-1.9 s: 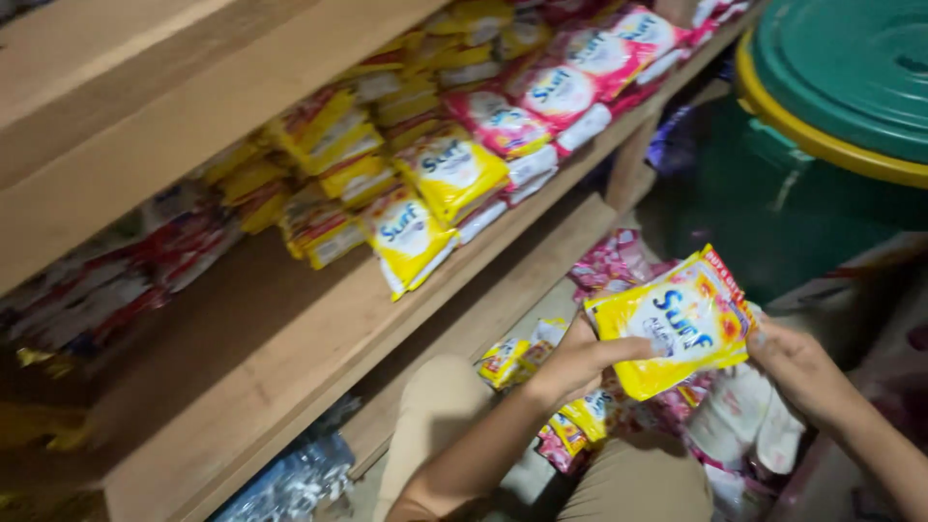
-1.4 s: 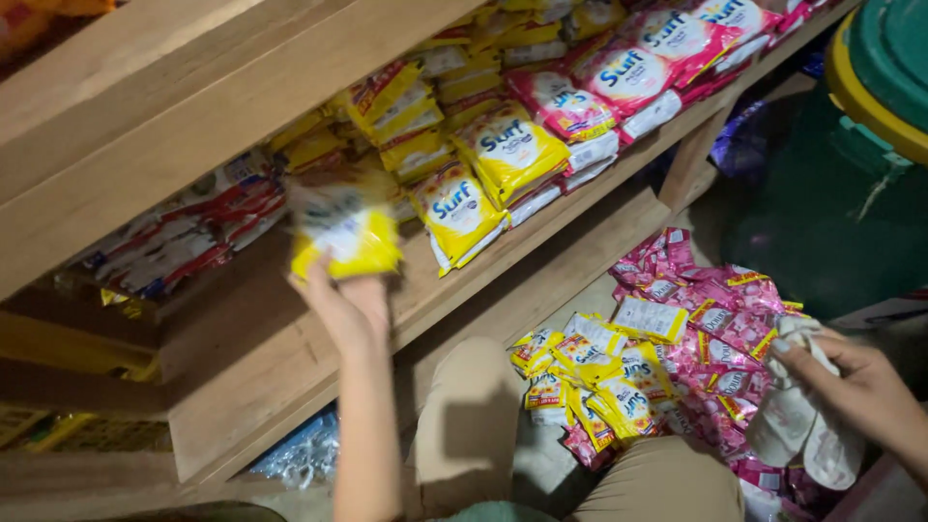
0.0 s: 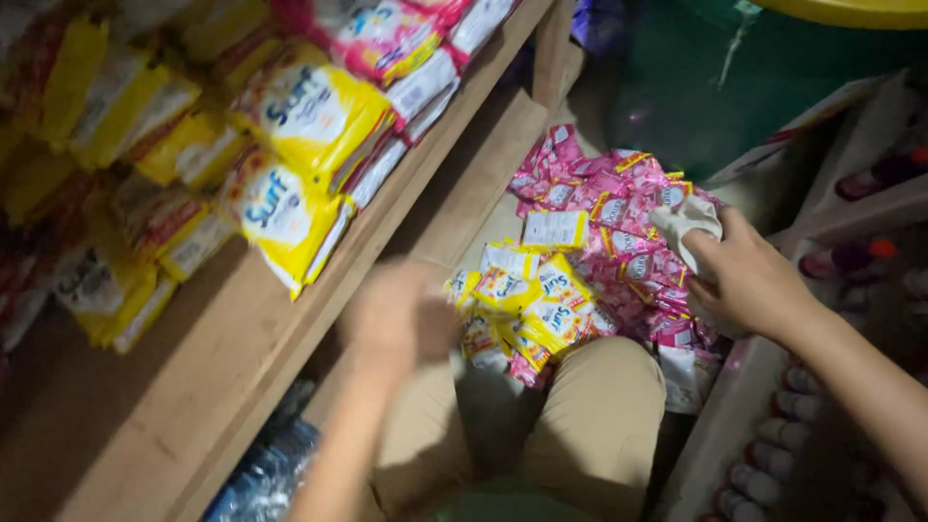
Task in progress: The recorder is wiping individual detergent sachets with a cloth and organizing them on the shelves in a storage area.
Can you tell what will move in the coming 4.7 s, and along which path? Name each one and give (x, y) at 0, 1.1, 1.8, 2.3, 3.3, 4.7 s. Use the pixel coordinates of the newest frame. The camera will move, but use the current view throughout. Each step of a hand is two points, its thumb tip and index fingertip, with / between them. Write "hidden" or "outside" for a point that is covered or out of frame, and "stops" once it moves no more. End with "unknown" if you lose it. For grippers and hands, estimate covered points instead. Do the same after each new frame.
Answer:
white cloth: (687, 232) (671, 252) (644, 237) (710, 261) (695, 241) (626, 258)
yellow Surf detergent sachet: (554, 229) (548, 214) (681, 205) (642, 219) (638, 270) (595, 245)
left hand: (419, 295)/(426, 278) (550, 241)/(559, 211) (657, 251)/(638, 222) (599, 258)/(584, 223) (596, 200)/(663, 206) (555, 181)/(605, 182)
right hand: (692, 282)/(685, 241) (689, 293)/(659, 253) (674, 270)/(680, 242) (692, 237)/(683, 196) (672, 254)/(676, 231) (623, 333)/(642, 272)

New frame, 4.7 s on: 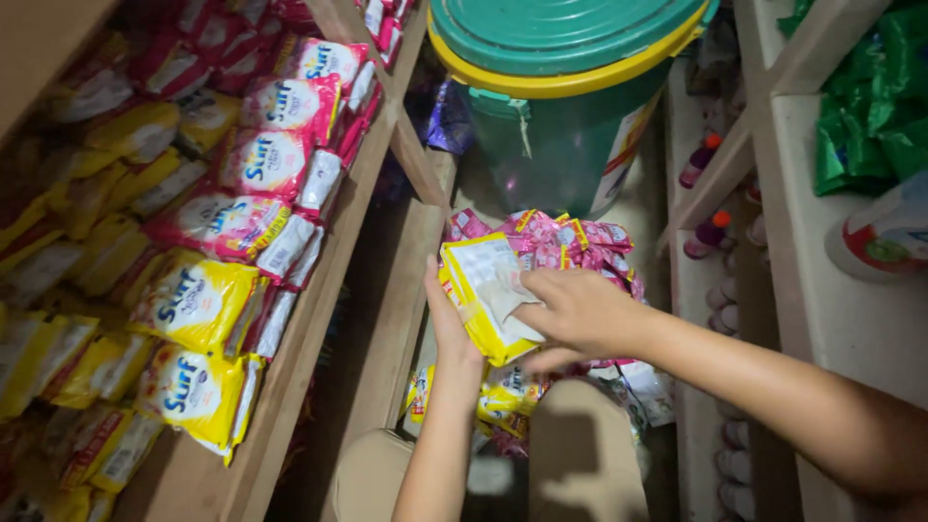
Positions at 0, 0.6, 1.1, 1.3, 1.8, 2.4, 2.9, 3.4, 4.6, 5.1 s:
white cloth: (508, 302) (560, 237) (523, 321) (539, 256) (619, 346) (617, 329) (619, 293) (618, 294) (575, 284) (573, 291)
yellow Surf detergent sachet: (490, 297) (471, 262) (487, 287) (500, 300) (523, 343) (523, 270) (163, 449) (79, 409) (76, 446) (76, 446)
left hand: (434, 259)/(480, 243) (437, 258)/(457, 231) (449, 269)/(460, 251) (462, 273)/(477, 266) (511, 288)/(491, 291) (482, 310)/(443, 275) (95, 440)/(123, 409) outside/(0, 397) (496, 374)/(478, 366) (465, 356)/(481, 349)
right hand: (530, 365)/(525, 309) (552, 267)/(560, 249) (554, 329)/(544, 317) (553, 295)/(551, 278) (548, 320)/(545, 314) (594, 277)/(589, 279) (591, 266)/(586, 258) (594, 263)/(588, 260) (567, 284)/(562, 273) (558, 310)/(556, 278)

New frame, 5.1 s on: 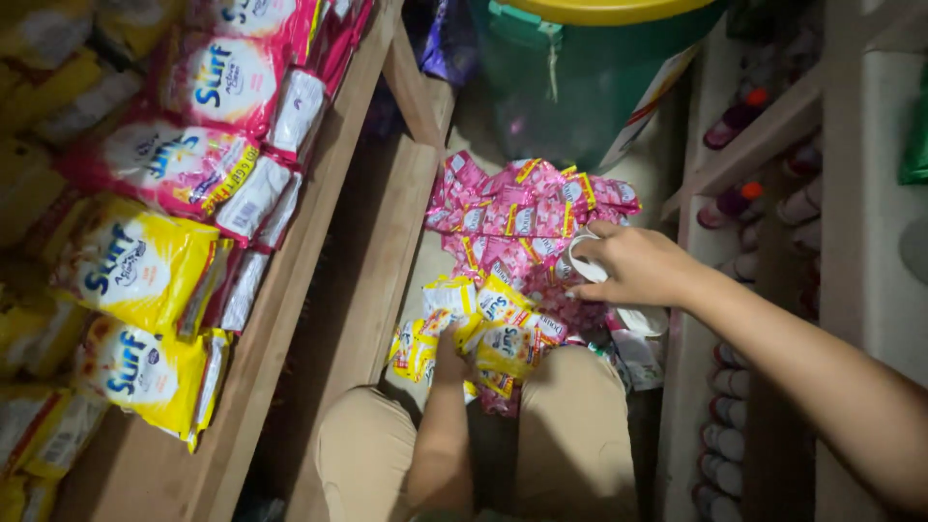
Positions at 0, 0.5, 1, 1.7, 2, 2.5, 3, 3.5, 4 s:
white cloth: (597, 276) (557, 240) (537, 292) (582, 279) (527, 295) (557, 267) (567, 348) (537, 279) (566, 256)
yellow Surf detergent sachet: (496, 345) (489, 295) (529, 285) (523, 307) (516, 300) (499, 287) (469, 263) (490, 300) (520, 316)
left hand: (455, 320)/(472, 312) (485, 316)/(480, 280) (522, 307)/(504, 252) (481, 278)/(523, 273) (483, 275)/(517, 265) (465, 275)/(504, 265) (482, 267)/(449, 242) (508, 293)/(478, 247) (535, 314)/(477, 260)
right hand: (577, 296)/(578, 257) (579, 275)/(563, 244) (554, 317)/(538, 284) (547, 286)/(547, 249) (546, 333)/(543, 313) (559, 237)/(541, 250) (550, 267)/(529, 275) (562, 292)/(576, 283) (554, 270)/(569, 260)

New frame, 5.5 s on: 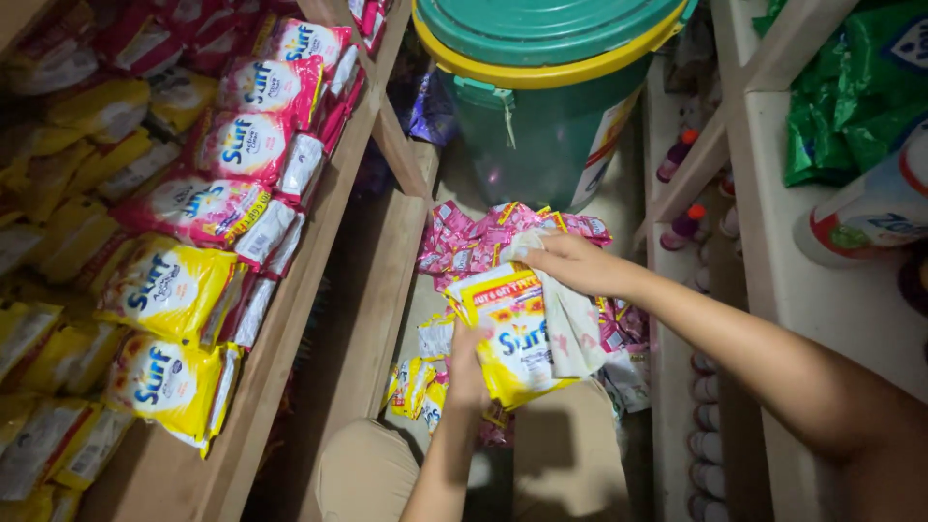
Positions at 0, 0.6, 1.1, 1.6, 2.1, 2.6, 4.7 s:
white cloth: (563, 304) (495, 339) (508, 311) (560, 349) (596, 355) (605, 316) (547, 269)
yellow Surf detergent sachet: (515, 334) (491, 321) (487, 309) (475, 302) (497, 332) (67, 487) (59, 492)
left hand: (487, 326)/(487, 287) (444, 296)/(498, 283) (460, 290)/(492, 280) (430, 289)/(466, 268) (476, 309)/(479, 301) outside/(7, 496) (153, 460)/(70, 470)
right hand: (527, 258)/(520, 267) (518, 350)/(518, 333) (522, 346)/(528, 329) (507, 305)/(505, 312) (544, 339)/(551, 332) (563, 316)/(578, 302) (562, 307)/(547, 273)

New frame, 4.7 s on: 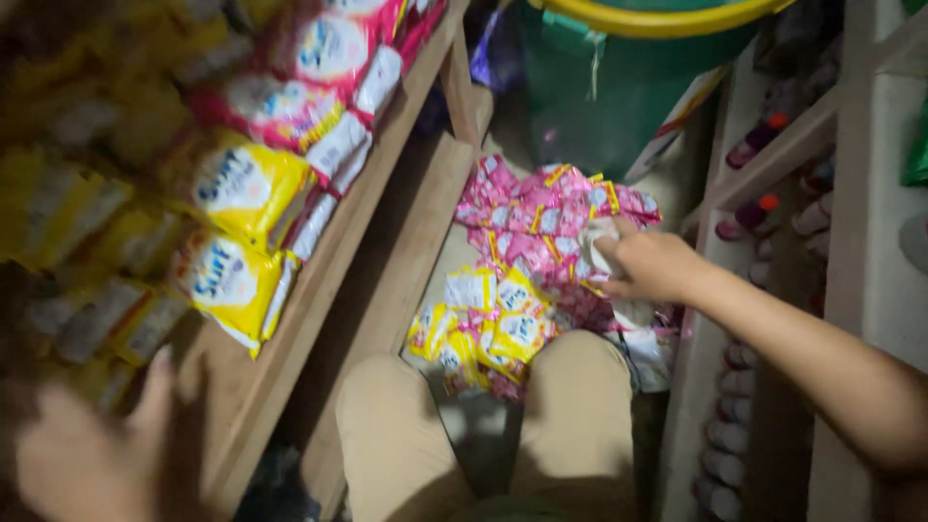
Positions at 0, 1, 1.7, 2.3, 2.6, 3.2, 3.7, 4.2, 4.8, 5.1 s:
white cloth: (600, 249) (617, 265) (574, 248) (593, 228) (551, 268) (597, 241) (595, 246) (553, 269) (540, 291) (587, 300)
yellow Surf detergent sachet: (519, 334) (521, 333) (563, 233) (539, 252) (529, 245) (529, 264) (551, 313) (517, 271) (491, 274) (532, 264)
left hand: (175, 369)/(92, 364) (526, 329)/(507, 326) (550, 269)/(547, 230) (532, 290)/(511, 226) (508, 272)/(520, 238) (492, 256)/(516, 242) (542, 277)/(555, 263) (483, 236)/(534, 223) (499, 243)/(536, 217) (490, 236)/(533, 221)
right hand: (608, 293)/(598, 254) (623, 293)/(614, 268) (589, 280)/(597, 265) (589, 255)/(603, 244) (579, 291)/(578, 277) (577, 285)/(582, 237) (578, 260)/(586, 258) (563, 289)/(547, 266) (548, 320)/(568, 310) (563, 264)/(569, 266)

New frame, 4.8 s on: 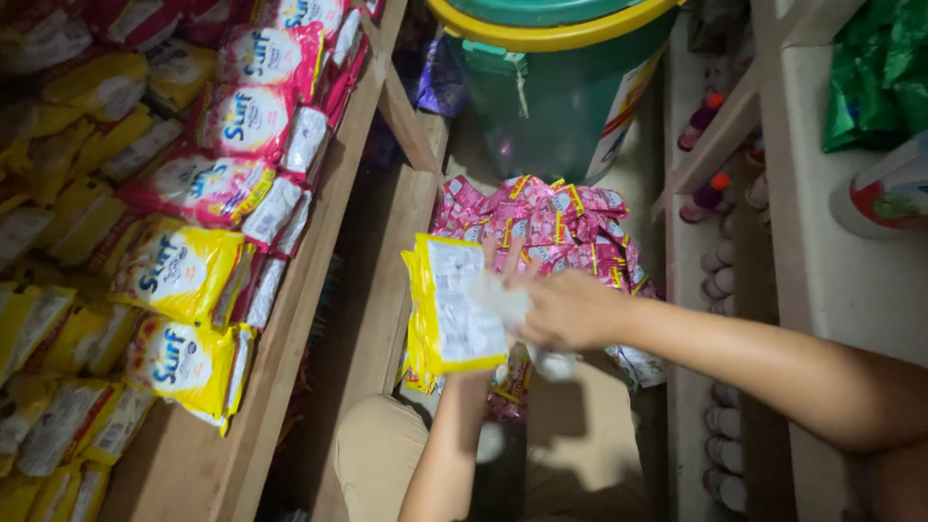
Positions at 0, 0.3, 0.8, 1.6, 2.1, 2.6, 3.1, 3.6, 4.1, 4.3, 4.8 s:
white cloth: (510, 312) (560, 312) (514, 283) (526, 296) (513, 297) (527, 289) (514, 282) (550, 257) (572, 266) (574, 282) (579, 284)
yellow Surf detergent sachet: (457, 304) (498, 286) (448, 258) (460, 262) (468, 271) (461, 269) (469, 280) (492, 309) (231, 414) (199, 424) (219, 381)
left hand: (458, 271)/(493, 236) (449, 265)/(492, 240) (408, 245)/(431, 223) (414, 250)/(449, 227) (440, 251)/(468, 241) (437, 254)/(425, 243) (467, 279)/(442, 261) (476, 294)/(437, 275) (189, 424)/(183, 406) (143, 431)/(149, 435) (163, 393)/(187, 394)
right hand: (524, 341)/(543, 326) (528, 280)/(536, 280) (525, 302)/(504, 258) (539, 308)/(544, 296) (530, 300)/(511, 286) (540, 289)/(538, 272) (533, 301)/(526, 278) (566, 271)/(563, 256) (585, 278)/(582, 263) (584, 284)/(580, 269) (588, 288)/(582, 272)

